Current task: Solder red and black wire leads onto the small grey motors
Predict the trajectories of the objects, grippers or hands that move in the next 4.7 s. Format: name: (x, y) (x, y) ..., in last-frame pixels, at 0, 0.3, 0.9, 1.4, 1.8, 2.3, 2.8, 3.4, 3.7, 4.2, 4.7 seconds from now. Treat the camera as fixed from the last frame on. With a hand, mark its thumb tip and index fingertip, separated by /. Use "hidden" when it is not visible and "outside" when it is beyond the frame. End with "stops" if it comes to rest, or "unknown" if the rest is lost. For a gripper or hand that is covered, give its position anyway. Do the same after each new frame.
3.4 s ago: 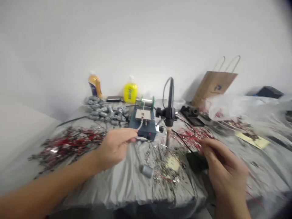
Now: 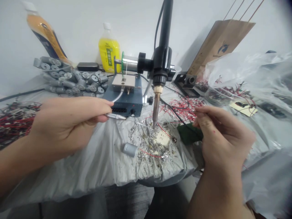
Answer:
silver solder feed pen: (113, 116) (114, 116) (116, 116) (112, 107) (102, 98) stops
small grey motor with leads: (130, 150) (130, 150) (130, 150) (130, 150) (130, 150) (131, 149) (140, 133) (143, 128) stops
black wire lead: (192, 114) (191, 114) (192, 113) (192, 113) (211, 115) (224, 122) (195, 112) (183, 117) (178, 124) (177, 130) (174, 132)
left hand: (100, 112)/(103, 122) (101, 111)/(106, 121) (102, 112)/(108, 119) (101, 101)/(108, 109) unknown
right hand: (197, 113)/(196, 110) (197, 112)/(195, 110) (198, 112)/(196, 110) (199, 111)/(198, 109) (217, 115)/(218, 112) (233, 125)/(235, 120) (200, 116)/(202, 106) (190, 121)/(192, 115) (184, 128)/(187, 125) (188, 133)/(189, 128) (184, 134)/(181, 131)

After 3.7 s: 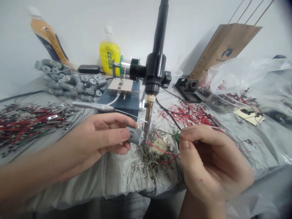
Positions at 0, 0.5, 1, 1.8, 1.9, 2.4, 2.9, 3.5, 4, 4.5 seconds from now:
black wire lead: (173, 134) (171, 142) (167, 144) (165, 147) (167, 146) (170, 143) (168, 144) (165, 145) stops
left hand: (137, 134)/(134, 125) (136, 143)/(133, 126) (136, 145)/(133, 127) (136, 144)/(134, 127) (137, 143)/(134, 127) (140, 140)/(135, 126) stops
right hand: (180, 139)/(182, 138) (184, 145)/(184, 142) (179, 146)/(175, 145) (177, 147)/(171, 149) (178, 147)/(173, 149) (179, 146)/(178, 146) (177, 144)/(174, 147) (176, 146)/(170, 152) (178, 143)/(169, 150) (176, 143)/(170, 151)

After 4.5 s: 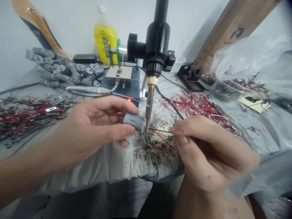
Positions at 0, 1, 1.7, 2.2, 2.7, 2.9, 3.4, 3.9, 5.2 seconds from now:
right hand: (179, 130)/(173, 136) (147, 149)/(155, 134) (176, 132)/(168, 132) (176, 131)/(169, 132) (177, 131)/(168, 133) (179, 131)/(168, 133) (179, 129)/(168, 133) (169, 135)/(164, 129) (180, 129)/(169, 133)

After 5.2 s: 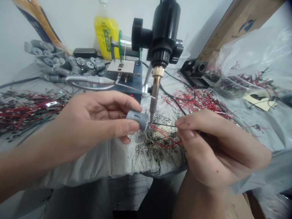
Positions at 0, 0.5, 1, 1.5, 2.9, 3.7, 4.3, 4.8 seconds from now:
right hand: (186, 124)/(174, 128) (186, 126)/(175, 127) (187, 125)/(178, 122) (185, 128)/(178, 128) (184, 125)/(176, 126) (181, 124)/(175, 126) stops

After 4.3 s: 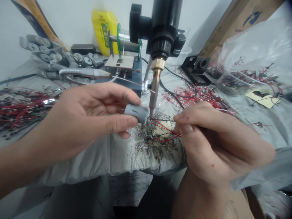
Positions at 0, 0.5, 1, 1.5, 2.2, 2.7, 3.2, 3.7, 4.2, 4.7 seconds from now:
black wire lead: (169, 120) (169, 121) (168, 121) (168, 122) (167, 119) (170, 120) (166, 122) (164, 118) (160, 120) (161, 120)
left hand: (141, 122)/(139, 103) (140, 121)/(138, 103) (140, 122)/(138, 102) (140, 123)/(138, 102) (138, 119)/(136, 102) (140, 120)/(137, 104) (142, 120)/(138, 105) (144, 122)/(139, 109) stops
right hand: (182, 123)/(177, 123) (183, 122)/(175, 122) (185, 119)/(178, 124) (181, 123)/(175, 125) (179, 121)/(173, 121) (177, 124)/(177, 116) (166, 128)/(165, 122) (176, 123)/(176, 106) (166, 122)/(160, 120) (167, 119)/(162, 120)

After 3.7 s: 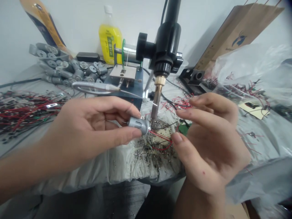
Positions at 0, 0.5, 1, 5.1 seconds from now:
left hand: (145, 130)/(141, 118) (144, 132)/(140, 118) (145, 131)/(140, 118) (54, 55)/(53, 50)
right hand: (175, 132)/(174, 117) (165, 130)/(160, 129) (166, 128)/(162, 129) unknown

